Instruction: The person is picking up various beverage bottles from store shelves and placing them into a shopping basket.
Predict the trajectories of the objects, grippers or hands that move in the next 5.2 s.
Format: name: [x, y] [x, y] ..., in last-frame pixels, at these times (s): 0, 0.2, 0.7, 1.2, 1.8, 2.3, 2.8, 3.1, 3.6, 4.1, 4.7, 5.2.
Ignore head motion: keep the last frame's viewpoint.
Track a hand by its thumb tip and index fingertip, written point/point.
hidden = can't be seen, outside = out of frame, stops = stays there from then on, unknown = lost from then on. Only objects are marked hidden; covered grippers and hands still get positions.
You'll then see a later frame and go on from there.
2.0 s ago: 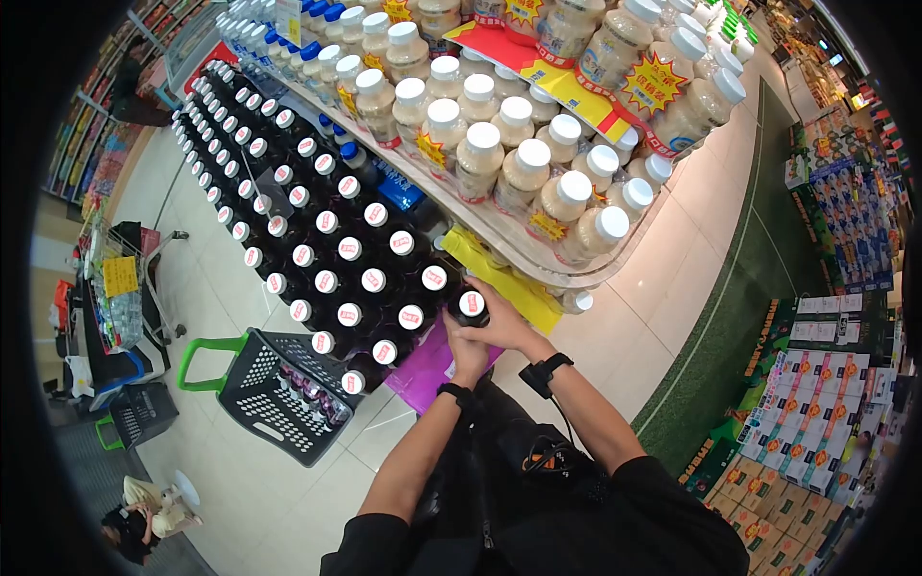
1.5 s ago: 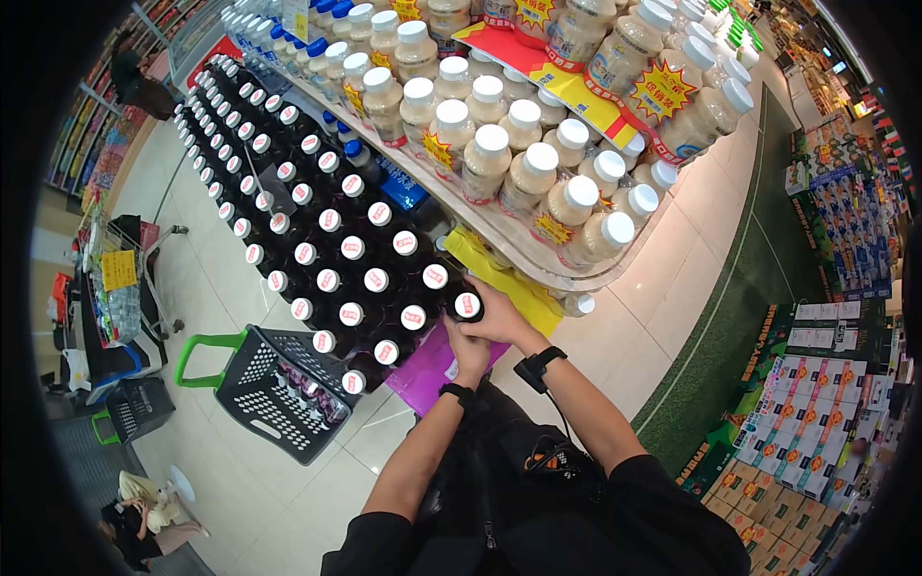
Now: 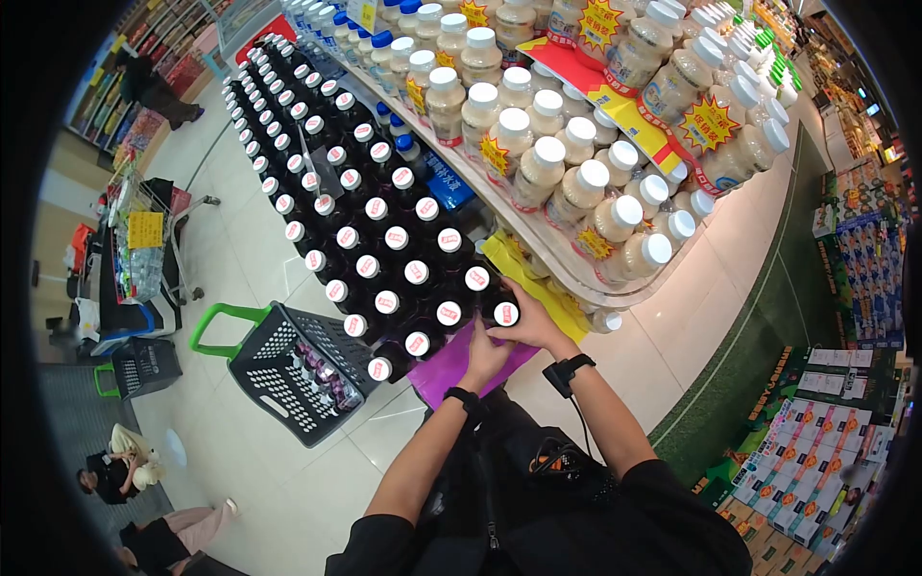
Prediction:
dark prune juice bottle with white cap: [340, 396] [340, 396] [340, 396] [340, 396] [338, 389] [281, 410] [400, 454] [472, 404] [477, 348] [477, 348] [480, 341] [481, 342]
left hand: [515, 334]/[477, 301] [512, 356]/[489, 327] [341, 418]/[349, 425] [323, 406]/[319, 398] [323, 405]/[320, 403] [263, 421]/[256, 413] [398, 477]/[391, 453] [468, 440]/[463, 407] [474, 381]/[458, 348] [473, 370]/[461, 345] [477, 366]/[449, 339] [461, 392]/[443, 356]
right hand: [491, 331]/[502, 273] [487, 340]/[502, 286] [454, 424]/[464, 409] [304, 402]/[307, 392] [322, 397]/[324, 387] [298, 424]/[279, 391] [400, 460]/[408, 427] [460, 414]/[493, 391] [462, 360]/[501, 339] [459, 356]/[499, 341] [475, 348]/[486, 336] [463, 367]/[493, 335]

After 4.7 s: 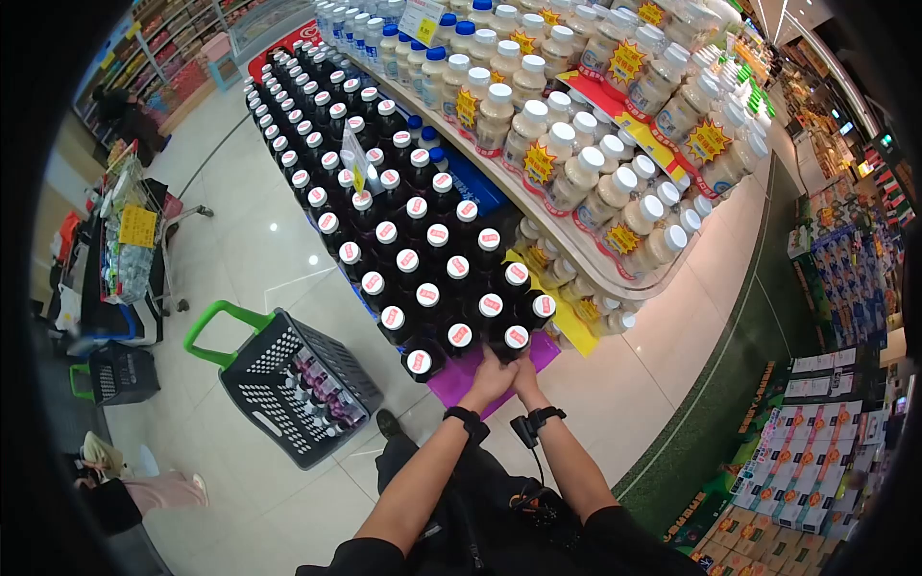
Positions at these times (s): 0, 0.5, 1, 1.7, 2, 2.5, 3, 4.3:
dark prune juice bottle with white cap: [344, 409] [344, 409] [344, 409] [344, 409] [348, 398] [337, 398] [278, 406] [495, 362]
left hand: [518, 358]/[485, 335] [505, 383]/[484, 350] [381, 453]/[385, 456] [306, 406]/[307, 405] [328, 412]/[324, 404] [322, 412]/[318, 416] [256, 423]/[250, 419] [491, 382]/[478, 365]
right hand: [506, 348]/[513, 338] [498, 364]/[524, 334] [489, 412]/[495, 400] [401, 450]/[410, 445] [386, 459]/[394, 453] [356, 434]/[362, 428] [299, 427]/[274, 392] [486, 374]/[519, 346]

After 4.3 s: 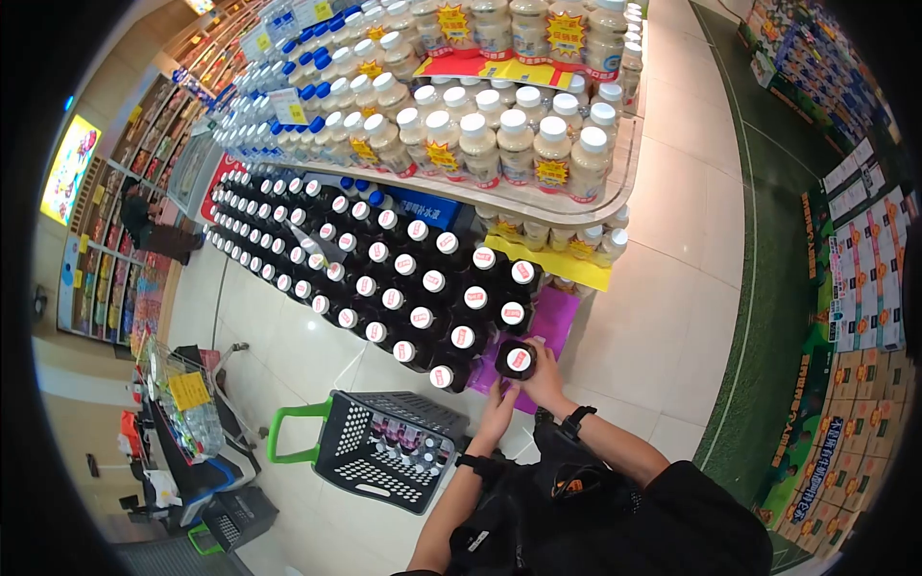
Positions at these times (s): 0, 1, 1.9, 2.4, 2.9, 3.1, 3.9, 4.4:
dark prune juice bottle with white cap: [421, 439] [421, 439] [421, 439] [422, 439] [398, 444] [401, 450] [504, 392] [494, 381]
left hand: [516, 380]/[503, 369] [501, 378]/[483, 364] [402, 481]/[400, 479] [416, 456]/[406, 452] [400, 453]/[393, 451] [404, 469]/[395, 464] [487, 419]/[475, 396] [488, 397]/[495, 388]
right hand: [509, 375]/[525, 337] [502, 374]/[529, 331] [477, 472]/[481, 453] [474, 491]/[479, 480] [457, 464]/[459, 452] [456, 453]/[457, 439] [504, 403]/[513, 376] [488, 390]/[521, 360]

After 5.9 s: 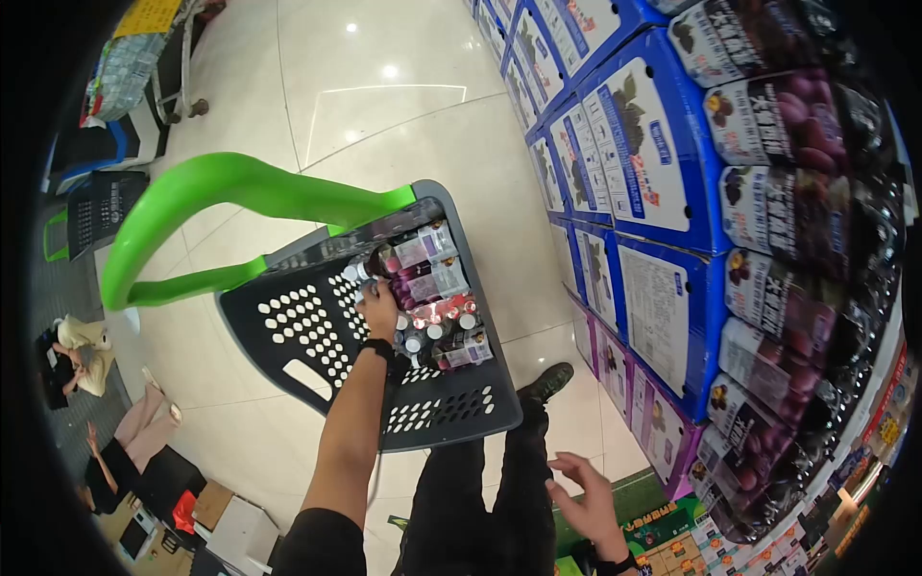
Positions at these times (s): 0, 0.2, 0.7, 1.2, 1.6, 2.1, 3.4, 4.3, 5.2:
dark prune juice bottle with white cap: [426, 284] [423, 284] [429, 436] hidden hidden hidden [835, 495] [823, 478] [830, 468]
left hand: [383, 277]/[372, 279] [372, 275]/[387, 286] [411, 427]/[381, 426] unknown
right hand: [549, 479]/[560, 453] [524, 476]/[534, 449] [585, 565]/[594, 535] outside unknown

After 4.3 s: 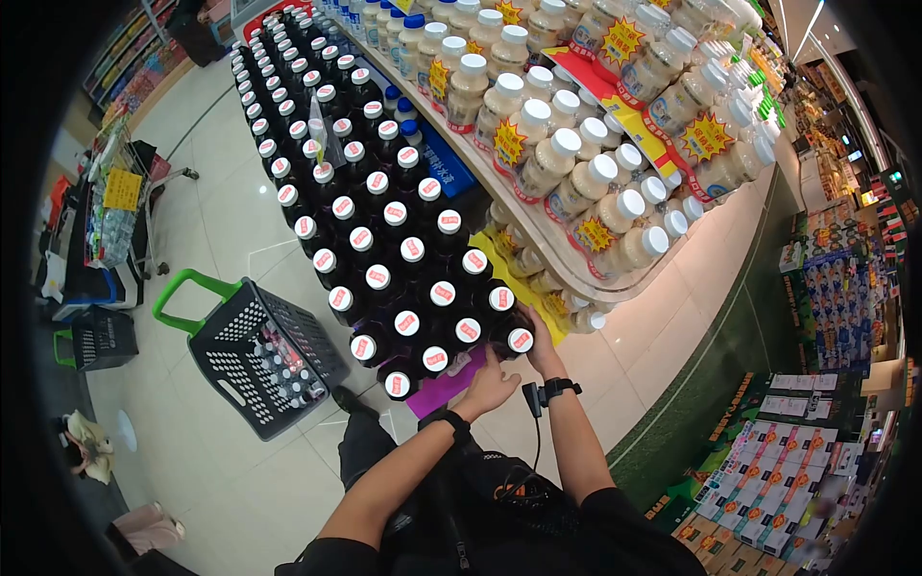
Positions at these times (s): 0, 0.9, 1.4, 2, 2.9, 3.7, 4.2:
dark prune juice bottle with white cap: [317, 383] [317, 383] [317, 383] [327, 379] [279, 358] [411, 493] [514, 423]
left hand: [518, 373]/[482, 337] [340, 442]/[342, 447] [272, 403]/[273, 402] [310, 392]/[306, 380] [280, 368]/[282, 354] [383, 525]/[356, 497] [538, 441]/[529, 418]
right hand: [532, 302]/[511, 300] [517, 390]/[520, 382] [397, 453]/[404, 444] [362, 473]/[374, 464] [364, 444]/[372, 427] [432, 503]/[467, 466] [494, 432]/[536, 401]

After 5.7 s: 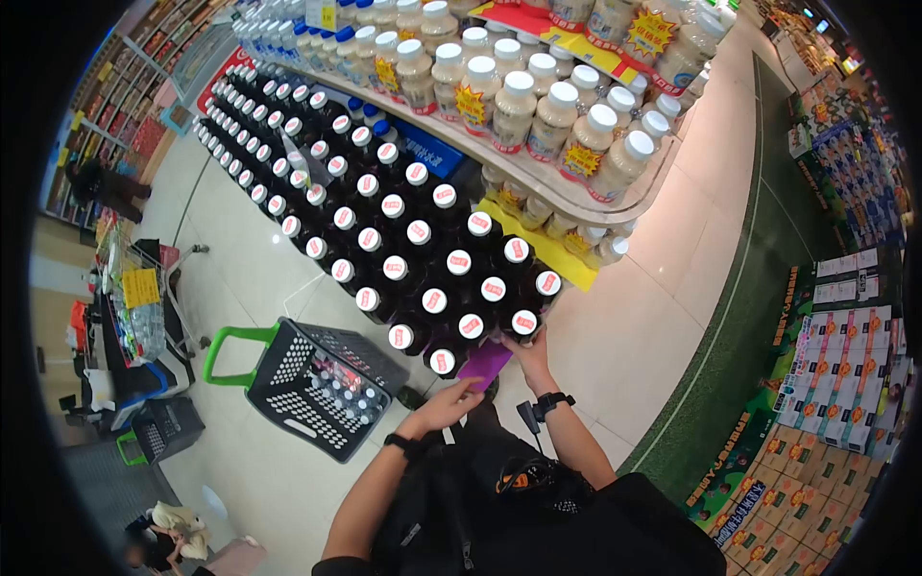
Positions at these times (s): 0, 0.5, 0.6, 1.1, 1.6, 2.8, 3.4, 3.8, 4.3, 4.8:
dark prune juice bottle with white cap: [338, 355] [338, 355] [338, 355] [338, 355] [339, 355] [366, 423] [514, 402] [513, 356] [500, 349] [496, 347]
left hand: [480, 394]/[480, 377] [354, 480]/[355, 479] [368, 500]/[371, 499] [320, 438]/[320, 435] [322, 368]/[315, 363] [350, 430]/[336, 422] [536, 456]/[548, 422] [513, 431]/[506, 381] [503, 414]/[492, 371] [464, 426]/[464, 400]
right hand: [501, 335]/[538, 305] [503, 346]/[531, 315] [509, 356]/[538, 328] [465, 440]/[475, 428] [421, 463]/[429, 454] [404, 433]/[407, 406] [512, 423]/[538, 390] [510, 378]/[539, 351] [488, 361]/[527, 335] [485, 359]/[530, 327]

